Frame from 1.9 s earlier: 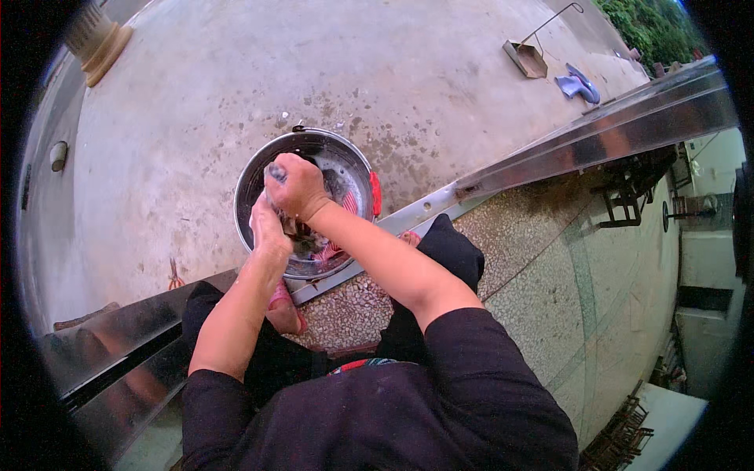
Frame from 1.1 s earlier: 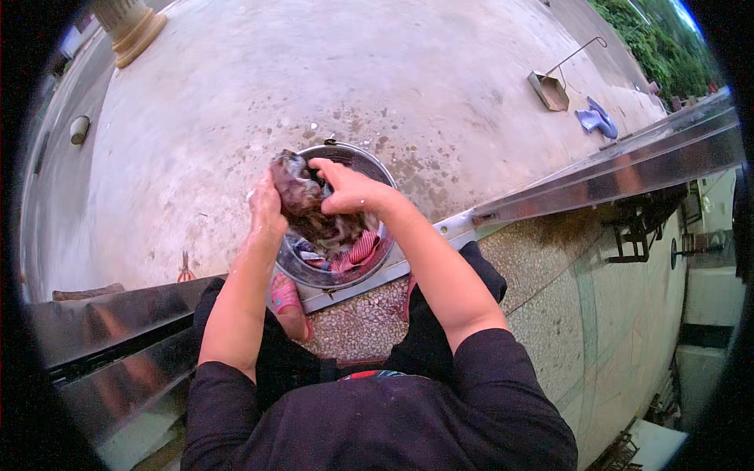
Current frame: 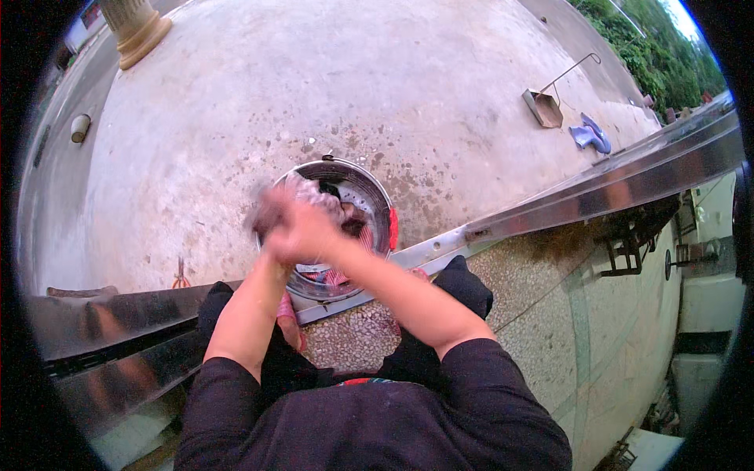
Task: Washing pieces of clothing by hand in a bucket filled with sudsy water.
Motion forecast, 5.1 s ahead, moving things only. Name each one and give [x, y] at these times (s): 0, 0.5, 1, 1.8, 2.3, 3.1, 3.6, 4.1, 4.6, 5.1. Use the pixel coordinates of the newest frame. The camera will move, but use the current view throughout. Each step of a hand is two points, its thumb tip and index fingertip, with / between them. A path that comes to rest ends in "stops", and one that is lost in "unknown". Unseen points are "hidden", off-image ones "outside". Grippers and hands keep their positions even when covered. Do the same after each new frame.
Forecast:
pinkish-brown wet garment: [304, 203] [332, 220] [305, 202] [337, 234] [339, 227] [327, 222] [331, 216] [334, 233] [333, 225] [345, 220]
left hand: [285, 191]/[303, 181] [301, 202]/[315, 198] [280, 170]/[282, 164] [311, 199]/[321, 197] [337, 205]/[328, 187] [295, 185]/[311, 180] [299, 195]/[312, 186] [308, 205]/[321, 197] [311, 176]/[331, 185] [329, 193]/[337, 195]
right hand: [295, 213]/[294, 192] [302, 210]/[301, 204] [327, 216]/[332, 217] [312, 201]/[322, 207] [342, 169]/[348, 160] [308, 195]/[305, 176] [282, 228]/[293, 220] [315, 197]/[321, 193] [340, 183]/[338, 164] [343, 175]/[350, 164]

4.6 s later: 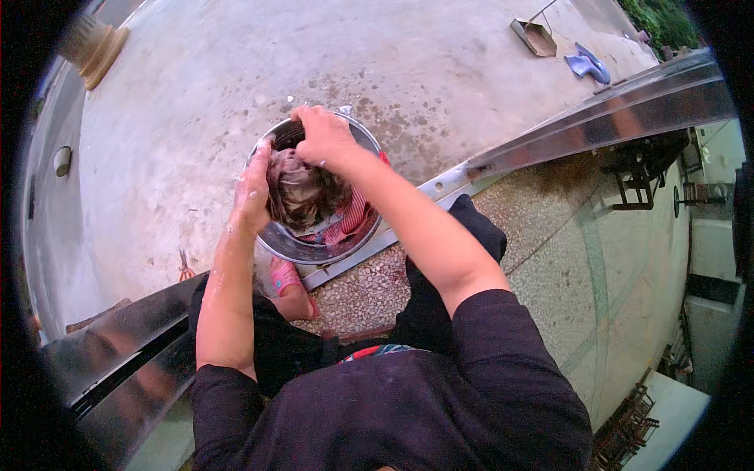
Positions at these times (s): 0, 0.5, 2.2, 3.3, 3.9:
left hand: [263, 143]/[289, 146] [285, 155]/[297, 155] [273, 164]/[289, 160] [269, 163]/[276, 165] [299, 162]/[295, 143]
right hand: [299, 142]/[293, 121] [296, 131]/[301, 117] [285, 140]/[288, 143] [265, 178]/[274, 178] [297, 112]/[294, 108]

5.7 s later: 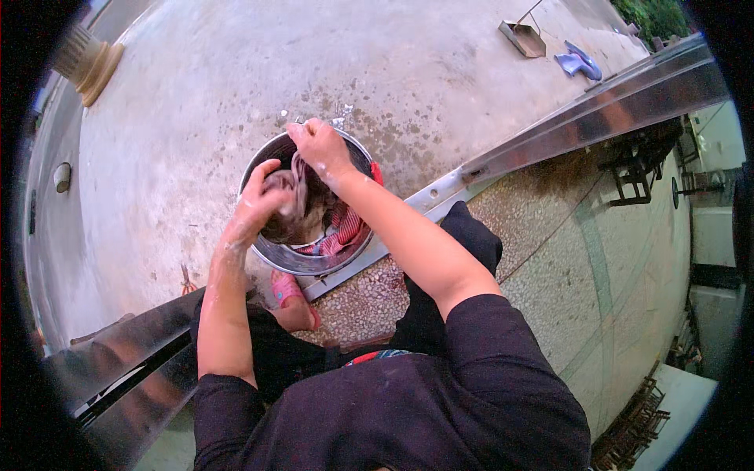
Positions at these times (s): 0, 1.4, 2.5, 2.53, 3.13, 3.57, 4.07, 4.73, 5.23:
pinkish-brown wet garment: [298, 200] [288, 206] [318, 203] [315, 212] [333, 228] [331, 193] [306, 151] [305, 197] [311, 208]
left hand: [287, 185]/[286, 169] [265, 174]/[274, 168] [307, 221]/[284, 194] [313, 223]/[288, 195] [323, 211]/[315, 208] [320, 211]/[317, 207] [287, 179]/[290, 166] [281, 173]/[292, 168] [277, 194]/[281, 186]
right hand: [293, 130]/[306, 138] [279, 150]/[284, 153] [320, 169]/[320, 154] [323, 184]/[319, 163] [348, 229]/[352, 225] [323, 175]/[318, 172] [341, 107]/[334, 89] [282, 180]/[291, 176] [257, 211]/[264, 210]

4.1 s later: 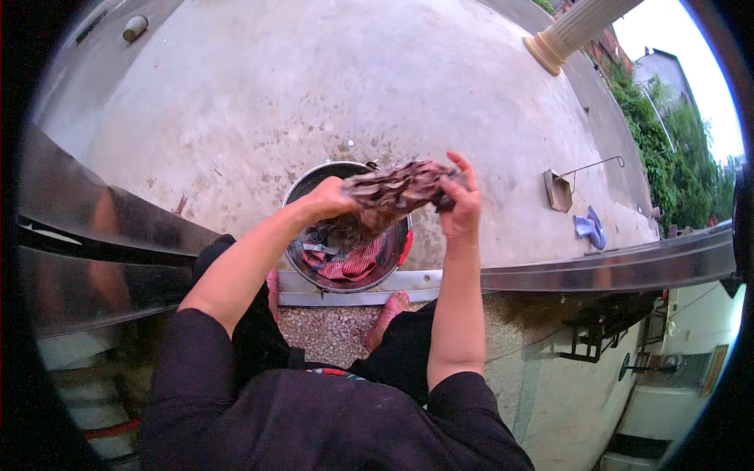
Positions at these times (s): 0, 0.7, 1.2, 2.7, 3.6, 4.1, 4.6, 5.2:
pinkish-brown wet garment: [391, 194] [351, 223] [358, 235] [358, 232] [338, 210] [344, 247] [351, 233] [355, 230]
left hand: [359, 203]/[362, 194] [343, 192]/[353, 195] [338, 207]/[342, 202] [331, 198]/[338, 203] [318, 175]/[327, 170] [345, 201]/[357, 206] [315, 206]/[327, 201] [316, 182]/[317, 181]
right hand: [441, 185]/[443, 170] [348, 200]/[354, 201] [324, 210]/[327, 212] [327, 214]/[331, 214] [383, 199]/[376, 191] [346, 211]/[346, 216] [310, 223]/[315, 225] [371, 213]/[366, 203]

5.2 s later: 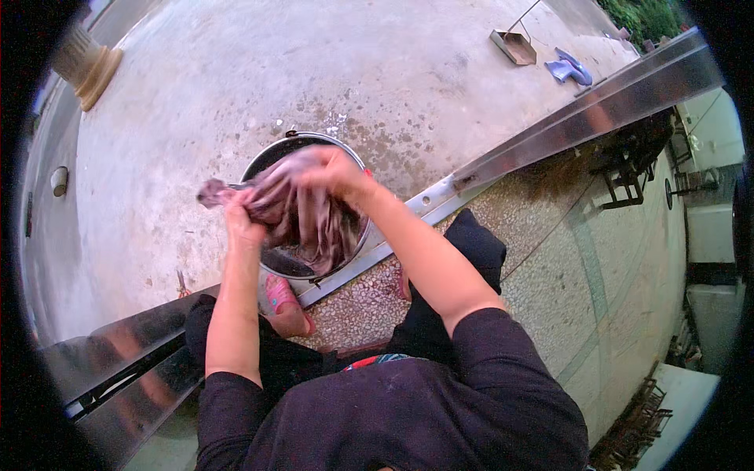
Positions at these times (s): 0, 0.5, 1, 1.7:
left hand: [245, 190]/[245, 188] [282, 186]/[293, 181] [258, 207]/[268, 201] [262, 188]/[266, 180]
right hand: [296, 188]/[287, 180] [320, 208]/[312, 191] [252, 239]/[258, 231] [289, 175]/[282, 163]

